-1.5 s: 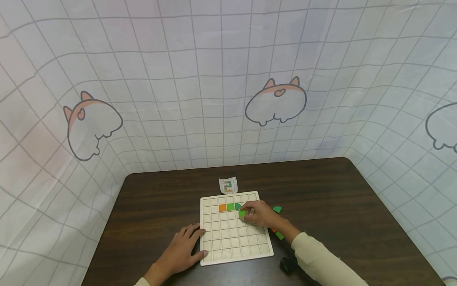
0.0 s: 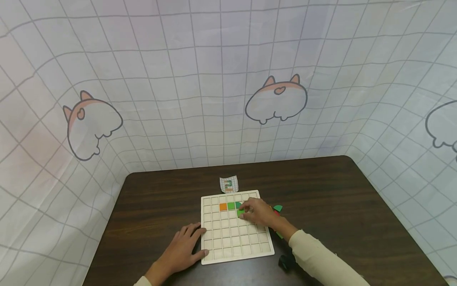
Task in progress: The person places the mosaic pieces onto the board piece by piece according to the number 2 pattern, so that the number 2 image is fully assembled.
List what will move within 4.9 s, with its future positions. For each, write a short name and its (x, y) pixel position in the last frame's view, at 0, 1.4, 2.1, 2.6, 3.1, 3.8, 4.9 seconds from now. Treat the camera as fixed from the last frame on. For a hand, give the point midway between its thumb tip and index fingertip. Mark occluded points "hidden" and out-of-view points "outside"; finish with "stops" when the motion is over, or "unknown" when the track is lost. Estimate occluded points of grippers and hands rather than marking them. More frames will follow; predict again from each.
right hand: (238, 211) (250, 200) (276, 207) (277, 216) (279, 204) (276, 202) (276, 204)

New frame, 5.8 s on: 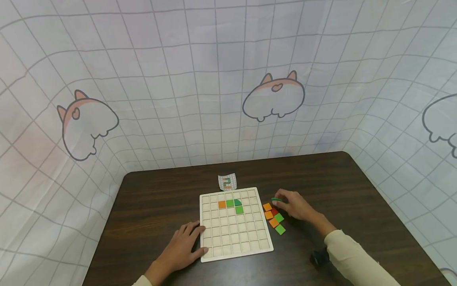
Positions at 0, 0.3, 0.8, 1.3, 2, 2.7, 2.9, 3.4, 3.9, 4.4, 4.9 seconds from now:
dark green quarter-circle tile: (276, 199) (271, 202) (260, 203) (254, 206) (245, 213) (244, 216) stops
right hand: (271, 200) (266, 202) (257, 203) (249, 204) (241, 213) stops

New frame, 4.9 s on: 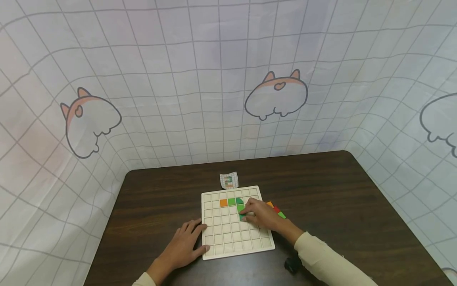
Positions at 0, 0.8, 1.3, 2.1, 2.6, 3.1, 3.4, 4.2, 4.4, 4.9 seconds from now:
right hand: (240, 213) (241, 212) (264, 200) (278, 215) (281, 214) (278, 213) (278, 213) (278, 214) (279, 215) (274, 210)

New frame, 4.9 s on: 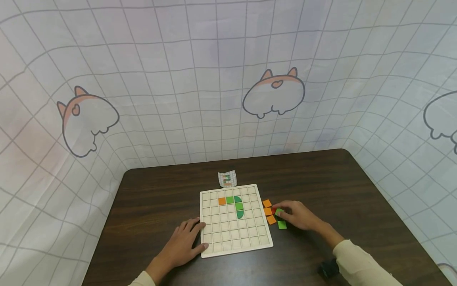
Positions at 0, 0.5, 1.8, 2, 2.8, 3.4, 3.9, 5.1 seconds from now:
light green square tile: (278, 212) (265, 210) (238, 213) (235, 215) stops
right hand: (272, 208) (262, 209) (236, 213) (233, 214) (230, 215) stops

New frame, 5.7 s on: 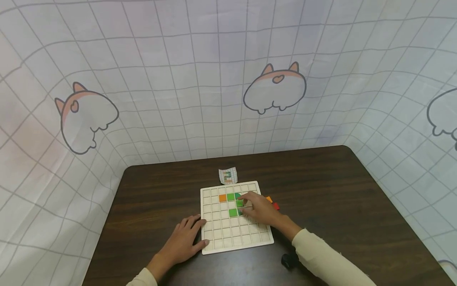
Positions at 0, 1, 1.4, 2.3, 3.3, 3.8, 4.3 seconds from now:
red quarter-circle tile: (276, 206) (276, 206) (276, 206) (278, 204) (248, 204) (232, 208) (226, 214)
right hand: (238, 202) (272, 204) (272, 204) (271, 204) (245, 203) (229, 205) (224, 212)

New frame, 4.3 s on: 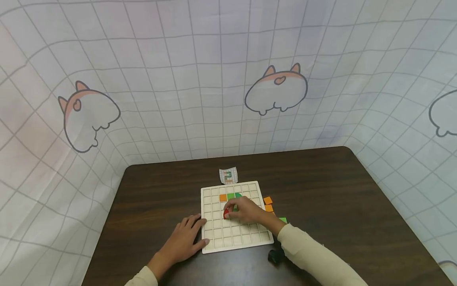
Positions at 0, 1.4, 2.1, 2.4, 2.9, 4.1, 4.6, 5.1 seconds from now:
right hand: (224, 211) (225, 208) (223, 211) (223, 212) (223, 212) (279, 216) (279, 219) (280, 215)

